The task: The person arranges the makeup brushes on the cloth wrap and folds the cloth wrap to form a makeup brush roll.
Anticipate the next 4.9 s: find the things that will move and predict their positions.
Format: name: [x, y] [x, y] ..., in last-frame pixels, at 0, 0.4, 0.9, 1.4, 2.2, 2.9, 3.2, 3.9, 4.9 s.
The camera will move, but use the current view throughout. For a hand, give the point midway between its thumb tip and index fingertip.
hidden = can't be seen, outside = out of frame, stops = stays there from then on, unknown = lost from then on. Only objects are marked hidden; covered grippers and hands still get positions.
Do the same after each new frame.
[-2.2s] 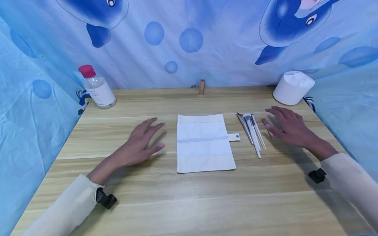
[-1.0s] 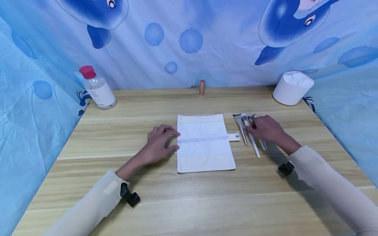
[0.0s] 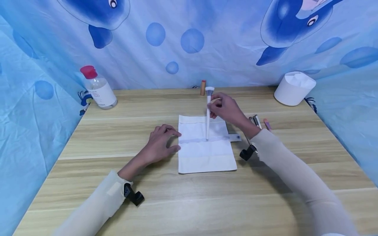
large white makeup brush with gray bristles: [209, 114] [193, 113] [185, 117] [186, 130] [185, 140] stops
silver makeup brush with wide curved head: [242, 129] [242, 129] [242, 129] [242, 129] [242, 129] [242, 129] [242, 129] [244, 125] [235, 114]
right hand: [205, 102] [190, 101] [182, 107] [181, 113] [180, 125] [223, 112] [240, 118] [239, 115] [228, 99]

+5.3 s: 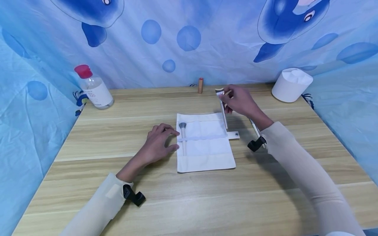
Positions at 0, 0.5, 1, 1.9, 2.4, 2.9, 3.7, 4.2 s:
silver makeup brush with wide curved head: [223, 109] [213, 110] [203, 115] [194, 119] [194, 130] [195, 140] stops
right hand: [217, 96] [207, 96] [198, 101] [190, 105] [190, 114] [192, 124] [209, 113] [238, 109]

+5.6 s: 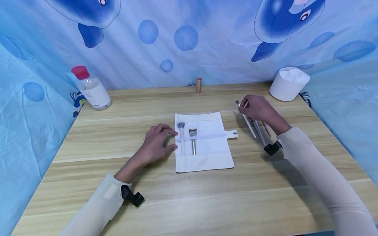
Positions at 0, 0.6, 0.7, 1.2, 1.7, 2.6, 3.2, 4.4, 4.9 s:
small white makeup brush with rounded dark tip: [247, 120] [225, 111] [221, 111] [209, 113] [200, 122] [201, 137] [201, 141] stops
right hand: [239, 108] [221, 97] [218, 96] [207, 96] [198, 106] [196, 124] [198, 131] [250, 119] [246, 120]

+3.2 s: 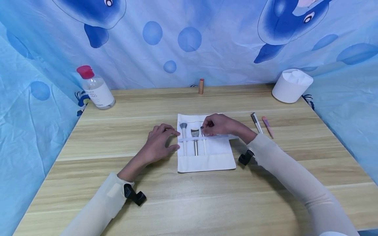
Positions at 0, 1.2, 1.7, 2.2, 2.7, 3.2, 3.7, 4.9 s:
thin white makeup brush with narrow dark tip: [258, 128] [258, 128] [256, 129] [250, 124] [238, 118] [223, 114] [212, 115] [210, 133]
right hand: [200, 132] [253, 120] [248, 121] [242, 114] [233, 107] [219, 103] [209, 103] [204, 119]

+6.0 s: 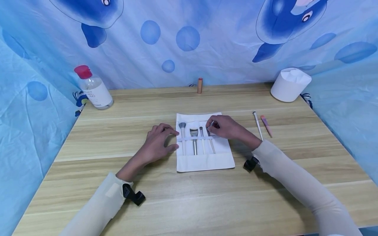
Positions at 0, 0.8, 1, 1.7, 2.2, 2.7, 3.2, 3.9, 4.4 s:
slim white makeup brush with pale tip: [259, 128] [259, 128] [259, 128] [258, 130] [248, 121] [230, 114] [217, 113] [216, 128] [218, 137]
right hand: [205, 128] [243, 112] [251, 113] [250, 115] [239, 104] [224, 98] [215, 98] [212, 114] [214, 125]

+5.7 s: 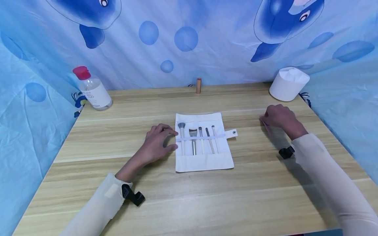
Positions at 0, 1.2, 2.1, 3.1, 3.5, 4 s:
small pink makeup brush: [266, 127] [237, 112] [221, 132] [223, 142] stops
left hand: [173, 141] [173, 141] [173, 141] [174, 141] [174, 135] [174, 122]
right hand: [263, 121] [232, 102] [218, 121] [221, 125] [203, 137] [182, 170]

